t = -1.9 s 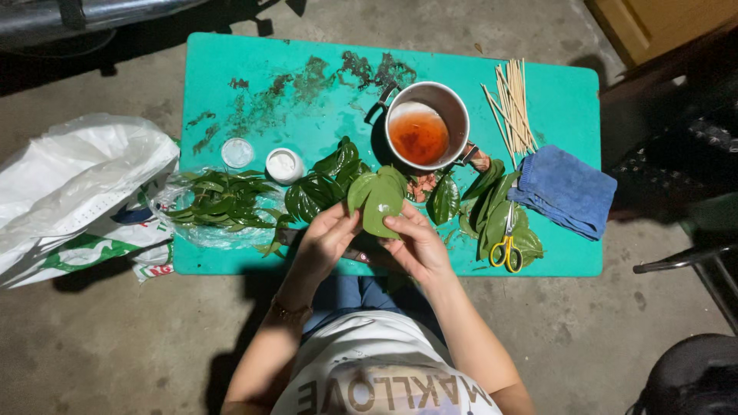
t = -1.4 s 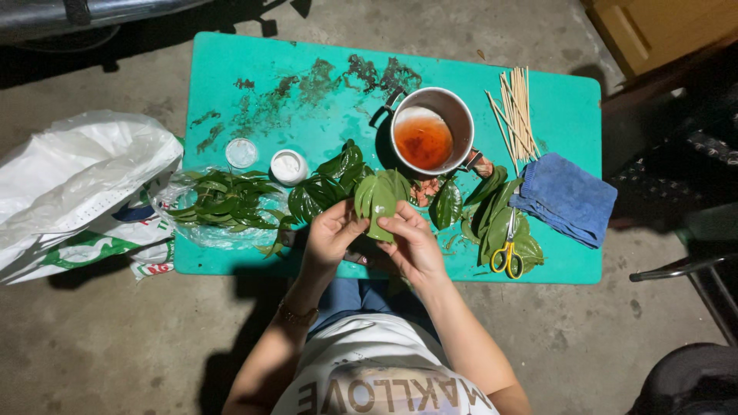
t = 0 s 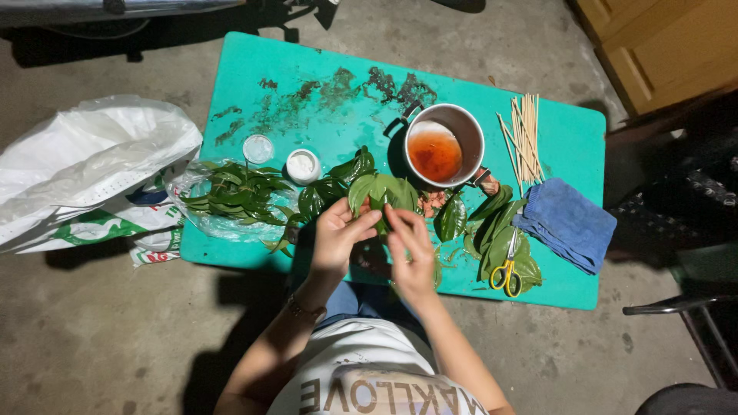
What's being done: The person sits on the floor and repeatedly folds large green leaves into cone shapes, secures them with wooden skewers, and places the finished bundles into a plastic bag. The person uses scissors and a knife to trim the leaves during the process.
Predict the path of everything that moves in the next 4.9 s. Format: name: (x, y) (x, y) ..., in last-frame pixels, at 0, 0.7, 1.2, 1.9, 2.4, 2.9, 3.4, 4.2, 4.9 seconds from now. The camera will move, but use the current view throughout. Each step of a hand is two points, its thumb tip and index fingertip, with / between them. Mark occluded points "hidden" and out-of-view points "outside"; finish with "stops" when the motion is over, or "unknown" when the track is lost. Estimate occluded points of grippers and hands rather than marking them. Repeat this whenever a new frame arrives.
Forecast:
green betel leaf: (379, 196) (390, 207) (394, 211) (387, 214) (390, 217) (387, 216) (377, 215) stops
left hand: (375, 215)/(372, 201) (388, 227)/(386, 213) (389, 236)/(393, 219) (389, 230)/(390, 214) (394, 242)/(399, 219) (388, 229)/(392, 218) (384, 226)/(387, 219) (374, 227)/(373, 217) (364, 229)/(367, 219)
right hand: (390, 235)/(390, 208) (401, 235)/(406, 232) (406, 231)/(412, 222) (405, 227)/(408, 221) (411, 224)/(414, 221) (412, 229)/(424, 199) (398, 228)/(401, 220) (387, 233)/(387, 221) (391, 226)/(392, 222)

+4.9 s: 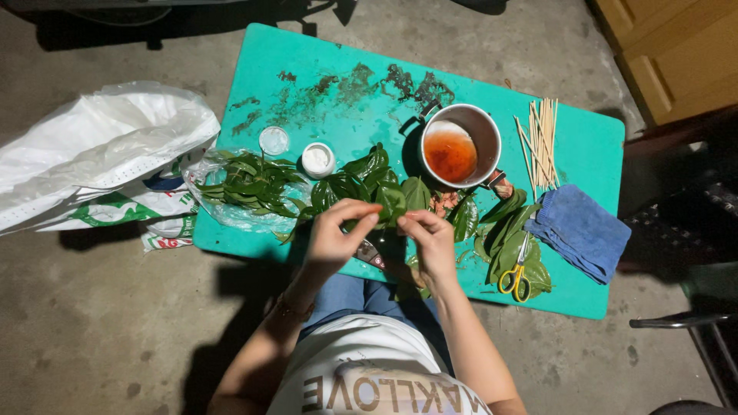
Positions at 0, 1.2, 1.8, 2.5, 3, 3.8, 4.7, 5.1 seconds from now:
green betel leaf: (390, 207) (321, 231) (288, 238) (289, 235) (288, 235) (286, 229) hidden hidden
left hand: (375, 223)/(378, 213) (321, 240)/(319, 231) (294, 232)/(292, 227) (293, 229)/(290, 226) (294, 228)/(290, 227) (298, 224)/(288, 222) (302, 222)/(296, 213) (384, 205)/(392, 193)
right hand: (401, 221)/(402, 218) (354, 246)/(352, 242) (390, 281)/(393, 264) (402, 276)/(402, 260) (391, 273)/(389, 255) (389, 261)/(393, 247) (398, 175)/(394, 166) (434, 188)/(434, 185)

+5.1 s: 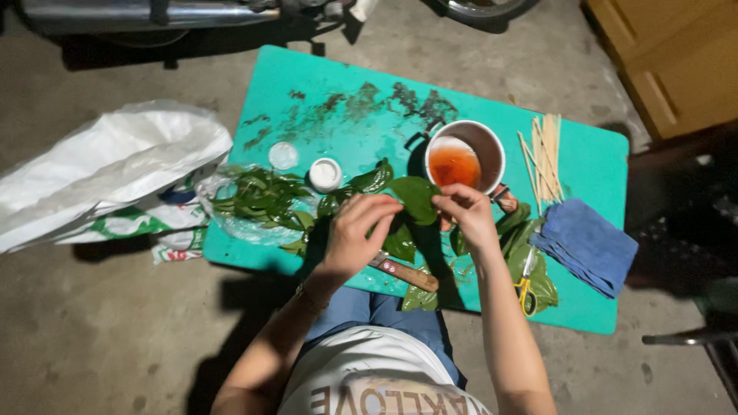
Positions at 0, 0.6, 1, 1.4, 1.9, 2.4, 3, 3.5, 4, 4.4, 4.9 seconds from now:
green betel leaf: (415, 199) (412, 218) (424, 220) (433, 220) (402, 220) (372, 217) (277, 238) (274, 233) (310, 219) (320, 222) (330, 217)
yellow-handled scissors: (525, 282) (525, 282) (525, 282) (525, 282) (529, 271) (546, 266) (340, 184) (349, 184) (362, 233) (363, 242) (385, 239)
left hand: (388, 217)/(395, 206) (407, 219)/(408, 210) (419, 225)/(428, 216) (410, 225)/(428, 217) (401, 225)/(408, 213) (369, 223)/(379, 208) (273, 250)/(281, 235) (272, 244)/(275, 229) (307, 234)/(312, 215) (316, 235)/(322, 217) (326, 233)/(332, 213)
right hand: (438, 199)/(438, 196) (446, 203)/(440, 194) (441, 230)/(445, 214) (445, 230)/(455, 219) (524, 284)/(534, 284) (535, 288)/(532, 284) (339, 195)/(348, 184) (355, 197)/(368, 194) (373, 252)/(379, 240) (371, 262)/(380, 249) (401, 260)/(401, 250)

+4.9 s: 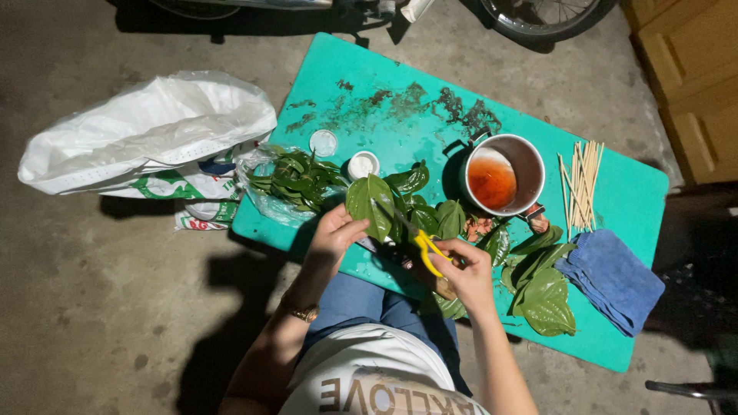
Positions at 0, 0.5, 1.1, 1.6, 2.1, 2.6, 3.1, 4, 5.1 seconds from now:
green betel leaf: (370, 206) (426, 232) (454, 247) (461, 235) (449, 231) (431, 219) (433, 223) (433, 233) (432, 223)
yellow-handled scissors: (419, 236) (538, 292) (532, 298) stops
left hand: (365, 221)/(372, 203) (419, 241)/(427, 223) (446, 262)/(456, 242) (434, 244)/(453, 225) (431, 247)/(442, 238) (427, 237)/(433, 233) (421, 236)/(431, 230) (424, 250)/(430, 246) (425, 237)/(429, 233)
right hand: (434, 258)/(435, 249) (533, 307)/(534, 303) (506, 283)/(504, 278) (467, 253)/(473, 245) (460, 245)/(464, 244) (441, 247)/(444, 245) (437, 246)/(446, 238) (440, 250)/(435, 237) (431, 250)/(433, 239)

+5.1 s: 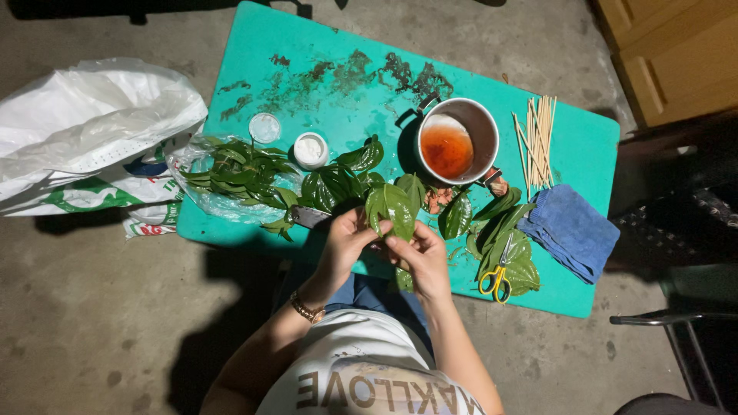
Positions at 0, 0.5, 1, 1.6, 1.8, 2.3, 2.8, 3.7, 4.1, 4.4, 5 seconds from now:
green betel leaf: (390, 210) (381, 210) (375, 204) (378, 204) (375, 202) (381, 207) (384, 211) (391, 214) (388, 206) (384, 203) (384, 210)
left hand: (384, 226)/(388, 220) (374, 216)/(380, 214) (373, 215)/(376, 215) (375, 215)/(376, 214) (372, 214)/(376, 214) (380, 225)/(381, 216) (382, 231)/(385, 218) (383, 247)/(391, 223) (384, 229)/(387, 218) (377, 219)/(381, 217) (386, 238)/(387, 218)
right hand: (391, 238)/(392, 227) (399, 231)/(403, 226) (393, 231)/(397, 214) (388, 234)/(390, 217) (384, 236)/(384, 217) (400, 247)/(395, 231) (393, 235)/(399, 234) (406, 227)/(409, 219) (402, 222)/(406, 221) (396, 228)/(398, 216) (402, 222)/(401, 225)

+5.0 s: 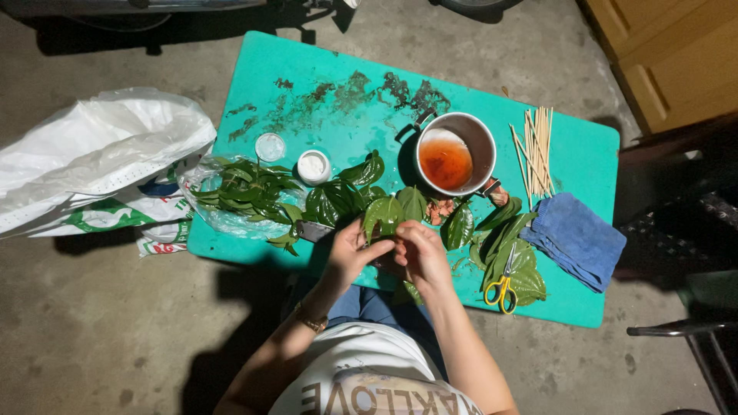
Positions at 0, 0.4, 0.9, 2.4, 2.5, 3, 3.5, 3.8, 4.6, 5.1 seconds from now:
green betel leaf: (383, 218) (383, 224) (378, 220) (357, 258) (346, 271) (297, 237) (295, 235) (294, 236) (301, 242) (296, 242)
left hand: (386, 244)/(386, 225) (378, 238)/(380, 222) (376, 229)/(381, 224) (346, 269)/(344, 263) (338, 283)/(335, 276) (300, 227)/(297, 223) (294, 227)/(289, 224) (293, 228)/(288, 225) (302, 232)/(297, 231) (298, 229)/(295, 230)
right hand: (401, 229)/(400, 232) (397, 231)/(397, 236) (409, 226)/(409, 213) (356, 272)/(358, 268) (347, 285)/(347, 282) (370, 270)/(370, 264) (392, 276)/(400, 258) (394, 275)/(403, 258) (409, 283)/(412, 262) (396, 279)/(398, 257)

